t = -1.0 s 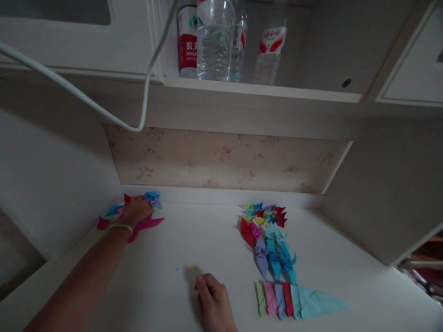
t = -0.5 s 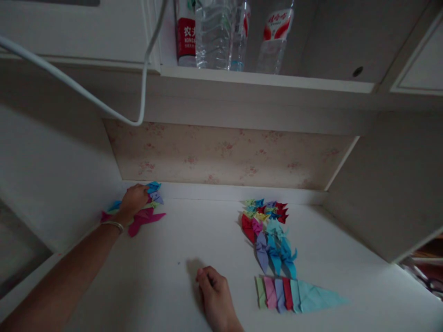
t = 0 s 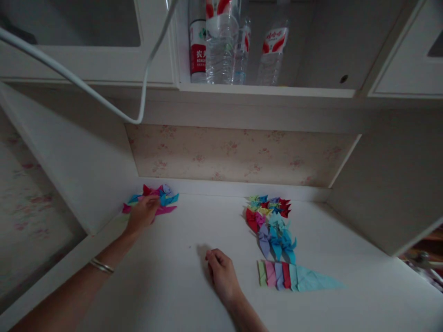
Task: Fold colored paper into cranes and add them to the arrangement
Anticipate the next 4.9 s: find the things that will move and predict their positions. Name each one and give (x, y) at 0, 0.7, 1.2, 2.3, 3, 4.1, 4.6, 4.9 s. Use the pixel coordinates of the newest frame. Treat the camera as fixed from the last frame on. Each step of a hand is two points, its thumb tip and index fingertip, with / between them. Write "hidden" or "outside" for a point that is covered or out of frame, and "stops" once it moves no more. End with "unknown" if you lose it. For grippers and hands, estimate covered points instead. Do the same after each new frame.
blue paper crane: (167, 199) (203, 249) (201, 250) (200, 249) (200, 249) (202, 250) (204, 250) (207, 247)
left hand: (160, 201)/(160, 199) (191, 248)/(190, 244) (193, 250)/(196, 251) (193, 250)/(194, 252) (192, 251)/(191, 255) (190, 252)/(190, 249) (193, 252)/(192, 245) (193, 249)/(193, 253)
right hand: (208, 250)/(206, 263) (210, 250)/(206, 253) (209, 252)/(203, 251) (209, 252)/(204, 250) (207, 253)/(204, 254) (212, 249)/(209, 253) (214, 247)/(212, 252) (218, 246)/(214, 251)

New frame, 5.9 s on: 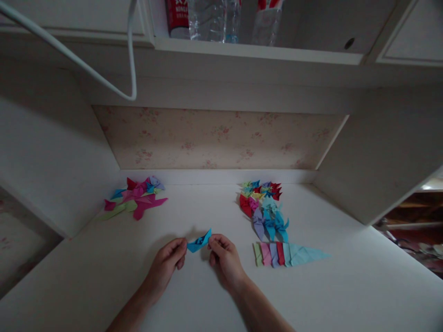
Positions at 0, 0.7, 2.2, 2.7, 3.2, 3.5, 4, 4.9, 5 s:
blue paper crane: (200, 243) (201, 240) (290, 186) (288, 187) stops
left hand: (187, 243)/(189, 250) (188, 243)/(189, 251) (283, 181)/(284, 182) (285, 182)/(280, 180) (267, 184)/(266, 188) (201, 220)/(192, 232) (188, 250)/(177, 260) stops

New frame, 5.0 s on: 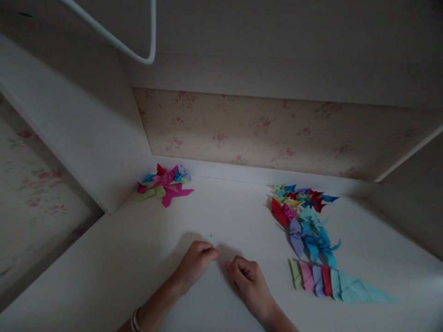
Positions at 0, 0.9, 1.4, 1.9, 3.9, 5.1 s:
blue paper crane: (178, 177) (178, 177) (178, 177) (178, 177) (180, 178) (227, 247)
left hand: (217, 253)/(207, 262) (218, 254)/(207, 260) (218, 254)/(208, 260) (218, 254)/(208, 260) (220, 251)/(227, 261) (222, 242)/(216, 253)
right hand: (227, 262)/(237, 281) (228, 261)/(237, 279) (227, 261)/(237, 278) (226, 261)/(235, 278) (182, 184)/(177, 181) (234, 251)/(235, 242)

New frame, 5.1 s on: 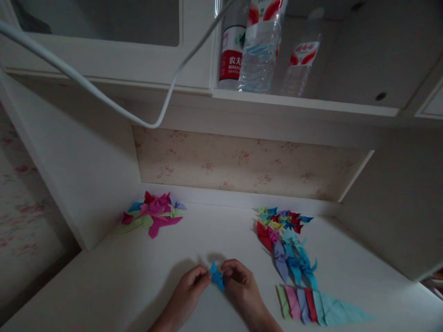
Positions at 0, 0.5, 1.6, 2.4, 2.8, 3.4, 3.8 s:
blue paper crane: (217, 276) (219, 269) (216, 264) (215, 263) stops
left hand: (211, 271)/(206, 284) (213, 274)/(210, 284) (207, 265)/(208, 271) (207, 266)/(209, 269) (205, 264)/(207, 266) (207, 266)/(209, 267) (207, 267)/(208, 271)
right hand: (223, 279)/(224, 269) (228, 266)/(230, 254) (223, 266)/(218, 266) (224, 265)/(220, 263) (222, 267)/(220, 266) (222, 265)/(220, 275) (225, 262)/(222, 268)

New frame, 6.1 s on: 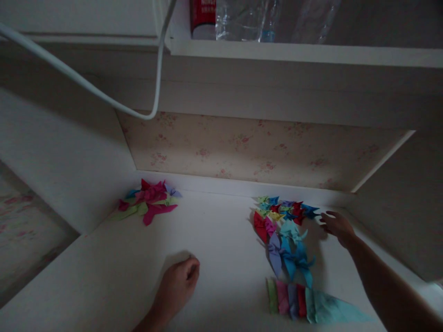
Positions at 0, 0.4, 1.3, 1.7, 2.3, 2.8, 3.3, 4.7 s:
light green paper crane: (167, 201) (167, 201) (167, 201) (169, 202) (203, 263) (214, 292) (215, 291) (216, 281)
left hand: (198, 268)/(200, 274) (196, 271)/(200, 277) (168, 206)/(166, 205) (168, 201)/(166, 203) (200, 253)/(200, 252) (211, 280)/(212, 283) (208, 276)/(211, 277) (211, 278)/(209, 275)
right hand: (320, 213)/(322, 212) (318, 242)/(315, 238) (211, 287)/(207, 287) (212, 284)/(208, 288) (229, 272)/(225, 258) (219, 282)/(212, 294) (220, 280)/(212, 292) (232, 270)/(225, 265)

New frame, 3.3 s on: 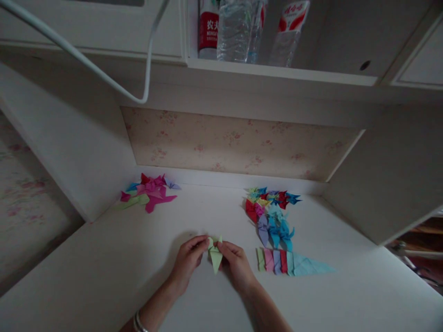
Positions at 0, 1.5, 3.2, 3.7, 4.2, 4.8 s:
light green paper crane: (215, 253) (215, 247) (292, 225) stops
left hand: (209, 240)/(211, 244) (212, 242)/(210, 243) (297, 213)/(293, 208) (296, 213)/(294, 209) (294, 211)/(294, 209) (222, 220)/(221, 225)
right hand: (220, 243)/(213, 253) (228, 235)/(222, 235) unknown

